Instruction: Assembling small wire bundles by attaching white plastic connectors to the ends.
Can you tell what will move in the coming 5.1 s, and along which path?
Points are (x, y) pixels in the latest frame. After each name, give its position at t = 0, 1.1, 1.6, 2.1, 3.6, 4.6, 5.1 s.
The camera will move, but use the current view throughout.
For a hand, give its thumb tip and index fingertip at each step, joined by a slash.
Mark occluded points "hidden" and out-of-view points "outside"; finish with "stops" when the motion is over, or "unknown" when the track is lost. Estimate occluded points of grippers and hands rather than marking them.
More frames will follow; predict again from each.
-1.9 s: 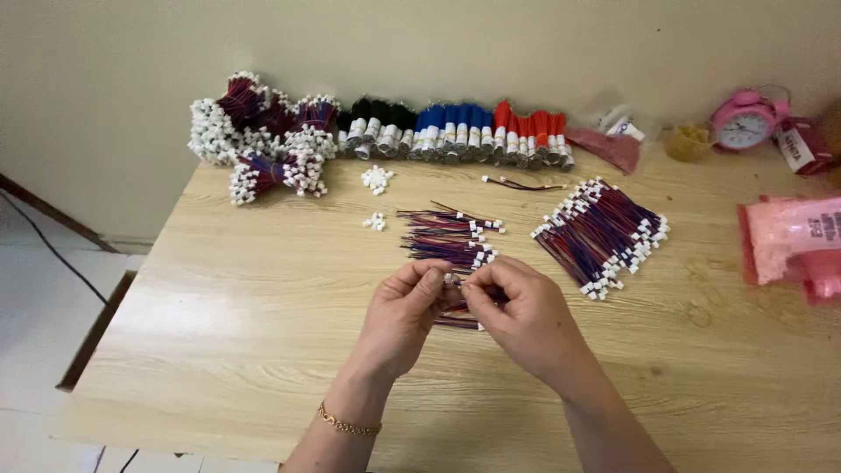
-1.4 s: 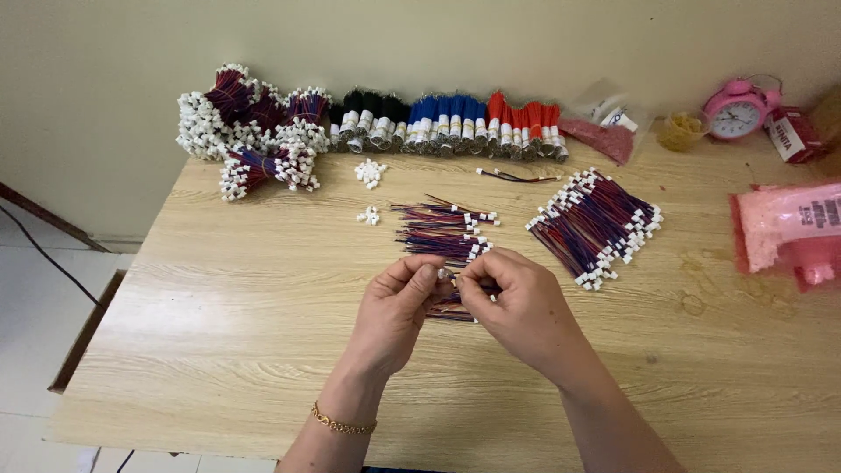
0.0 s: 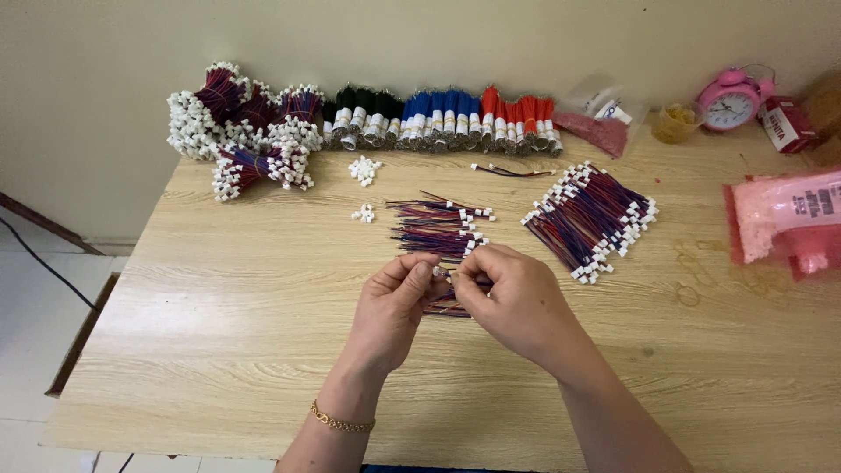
small white plastic connector: (438, 272) (449, 279) (446, 279) (443, 276) (439, 274) (439, 274) (416, 289)
left hand: (424, 267)/(436, 261) (442, 277)/(451, 277) (442, 276)/(447, 277) (438, 273)/(445, 269) (428, 266)/(434, 263) (429, 266)/(436, 260) (414, 285)/(416, 281)
right hand: (459, 277)/(466, 287) (469, 282)/(470, 288) (461, 287)/(463, 288) (459, 277)/(460, 281) (452, 275)/(449, 277) (455, 269)/(462, 281) (484, 235)/(484, 229)

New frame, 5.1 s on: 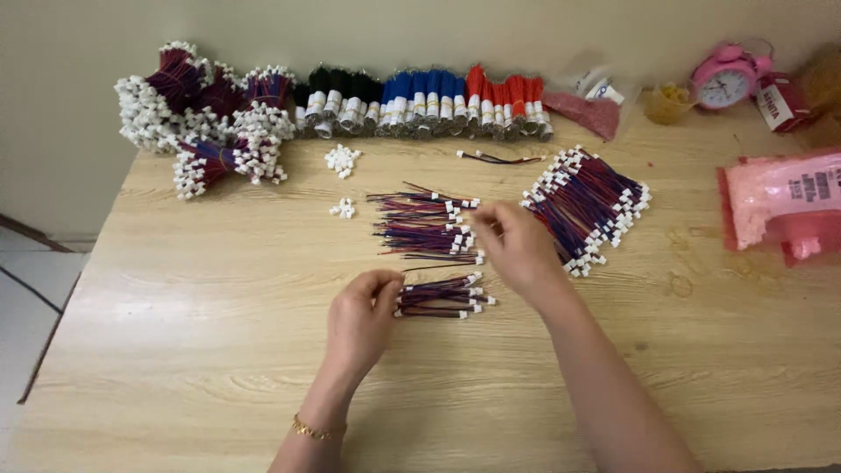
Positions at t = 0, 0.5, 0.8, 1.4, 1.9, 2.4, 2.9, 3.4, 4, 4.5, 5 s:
red, blue and black wire set: (438, 194) (430, 191) (423, 193) (414, 183) (448, 264) (431, 284) (427, 282) (427, 279) (424, 280) (419, 258) (420, 252)
left hand: (398, 286)/(401, 280) (390, 283)/(394, 277) (402, 271)/(405, 265) (406, 232)/(400, 206) (410, 269)/(418, 273) (422, 288)/(428, 288) (413, 286)/(421, 281) (413, 272)/(418, 273) (415, 279)/(417, 276) (353, 233)/(344, 222) (355, 222)/(348, 219)
right hand: (472, 231)/(472, 224) (428, 203)/(432, 196) (426, 203)/(433, 199) (446, 194)/(446, 184) (492, 252)/(487, 241) (433, 286)/(434, 279) (438, 291)/(433, 290) (437, 287)/(433, 286) (428, 280)/(420, 278) (427, 267)/(425, 271) (428, 259)/(427, 265)

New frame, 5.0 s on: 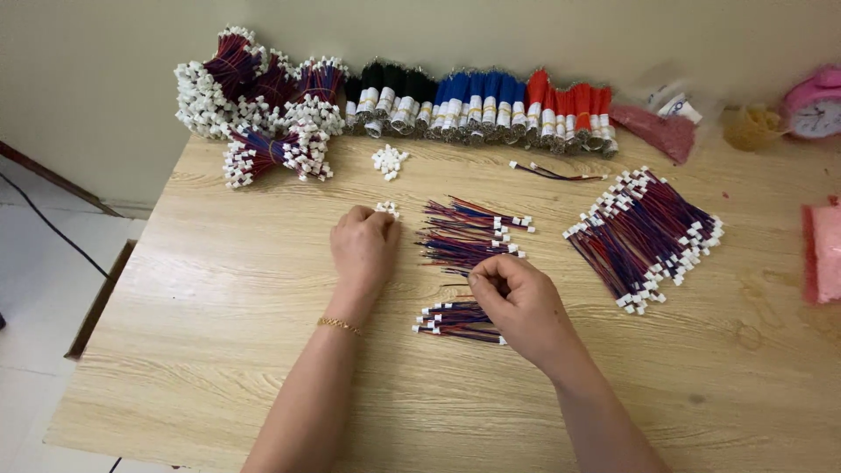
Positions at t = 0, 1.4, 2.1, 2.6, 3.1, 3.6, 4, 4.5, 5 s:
red, blue and black wire set: (469, 275) (485, 322) (485, 317) (484, 326) (484, 324) (482, 324) (483, 325) (480, 319) (477, 318)
small white plastic connector: (386, 214) (470, 314) (470, 311) (464, 312) (465, 312) (464, 311) (466, 313) (467, 312) (458, 303)
left hand: (396, 226)/(390, 222) (458, 315)/(465, 311) (460, 314)/(470, 303) (453, 311)/(468, 299) (453, 310)/(465, 299) (451, 306)/(467, 297) (454, 309)/(468, 300) (459, 308)/(470, 302) (449, 297)/(461, 287)
right hand: (475, 282)/(474, 288) (498, 333)/(491, 335) (494, 325)/(495, 328) (486, 334)/(489, 341) (491, 327)/(494, 334) (487, 329)/(493, 335) (490, 328)/(495, 337) (483, 327)/(486, 331) (475, 336)/(473, 333)

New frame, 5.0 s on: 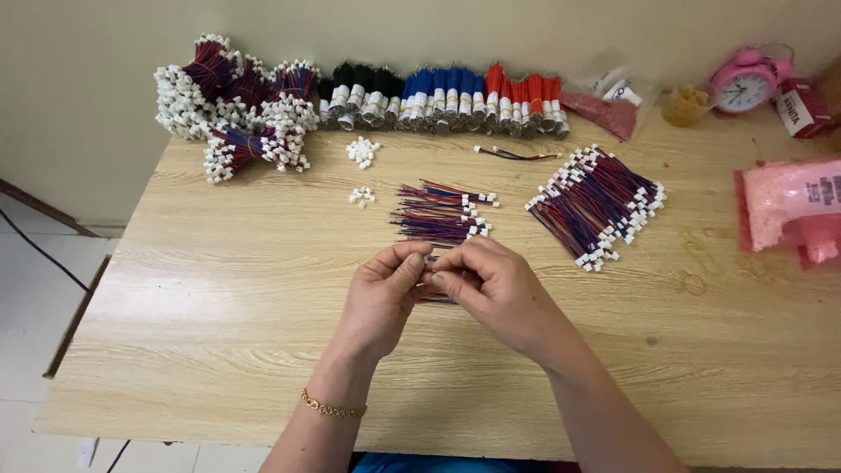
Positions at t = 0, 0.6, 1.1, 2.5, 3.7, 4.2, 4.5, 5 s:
red, blue and black wire set: hidden hidden hidden (455, 212) (470, 276) (468, 270) (467, 266) (465, 261)
left hand: (420, 255)/(431, 247) (424, 260)/(434, 253) (432, 268)/(442, 259) (449, 225)/(442, 190) (462, 280)/(465, 279) unknown
right hand: (440, 276)/(438, 274) (450, 267)/(455, 275) (446, 270)/(449, 273) (463, 214)/(458, 208) (469, 290)/(473, 270) unknown

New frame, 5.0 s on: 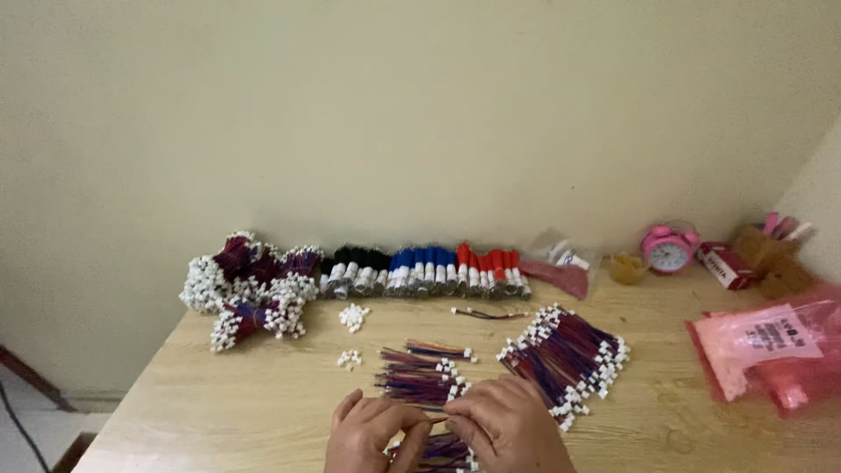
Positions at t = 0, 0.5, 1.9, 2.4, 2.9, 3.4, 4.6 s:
red, blue and black wire set: (438, 418) (416, 437) (426, 425) (424, 426) (425, 418) (423, 409) (449, 401)
left hand: (428, 426)/(424, 429) (376, 438)/(381, 444) (412, 432)/(420, 429) (413, 433)/(418, 428) (414, 429)/(419, 429) (376, 404)/(378, 387) (336, 386)/(341, 377)
right hand: (448, 422)/(449, 411) (422, 438)/(428, 433) (433, 426)/(435, 435) (435, 429)/(436, 437) (433, 426)/(431, 418) (432, 416)/(435, 424) (454, 406)/(454, 414)

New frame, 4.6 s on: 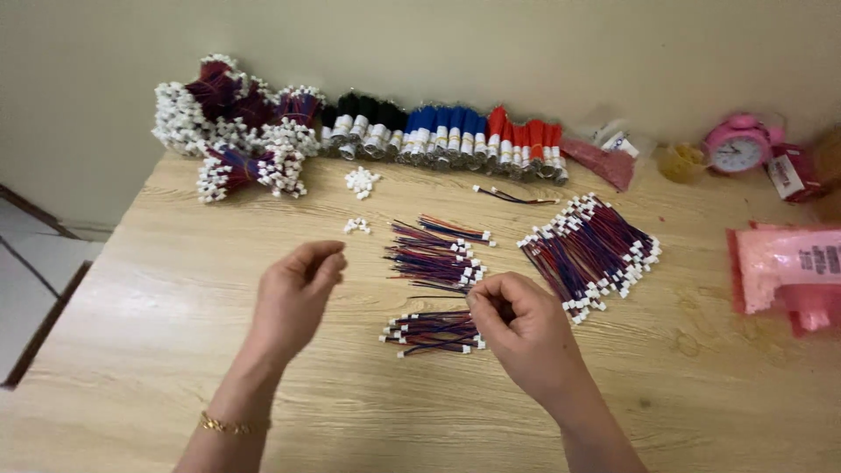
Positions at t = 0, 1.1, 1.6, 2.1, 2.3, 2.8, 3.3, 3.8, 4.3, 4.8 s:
red, blue and black wire set: (470, 297) (448, 319) (449, 318) (448, 316) (447, 314) (450, 312) (454, 313) (455, 313) (449, 302) (445, 313)
small white plastic connector: (340, 252) (428, 310) (430, 308) (435, 312) (435, 311) (428, 299) (431, 303) (433, 302) (421, 305) (405, 314)
left hand: (340, 263)/(346, 253) (419, 311)/(429, 301) (418, 310)/(427, 298) (425, 312)/(437, 305) (428, 310)/(439, 306) (419, 297)/(431, 288) (420, 300)/(432, 290) (420, 301)/(432, 292) (415, 307)/(424, 302) (394, 317)/(402, 312)
right hand: (475, 302)/(474, 310) (458, 327)/(456, 335) (456, 324)/(458, 334) (457, 323)/(458, 333) (455, 319)/(456, 328) (447, 318)/(443, 320) (455, 311)/(456, 321) (459, 305)/(459, 319) (450, 297)/(451, 289) (478, 235)/(480, 230)

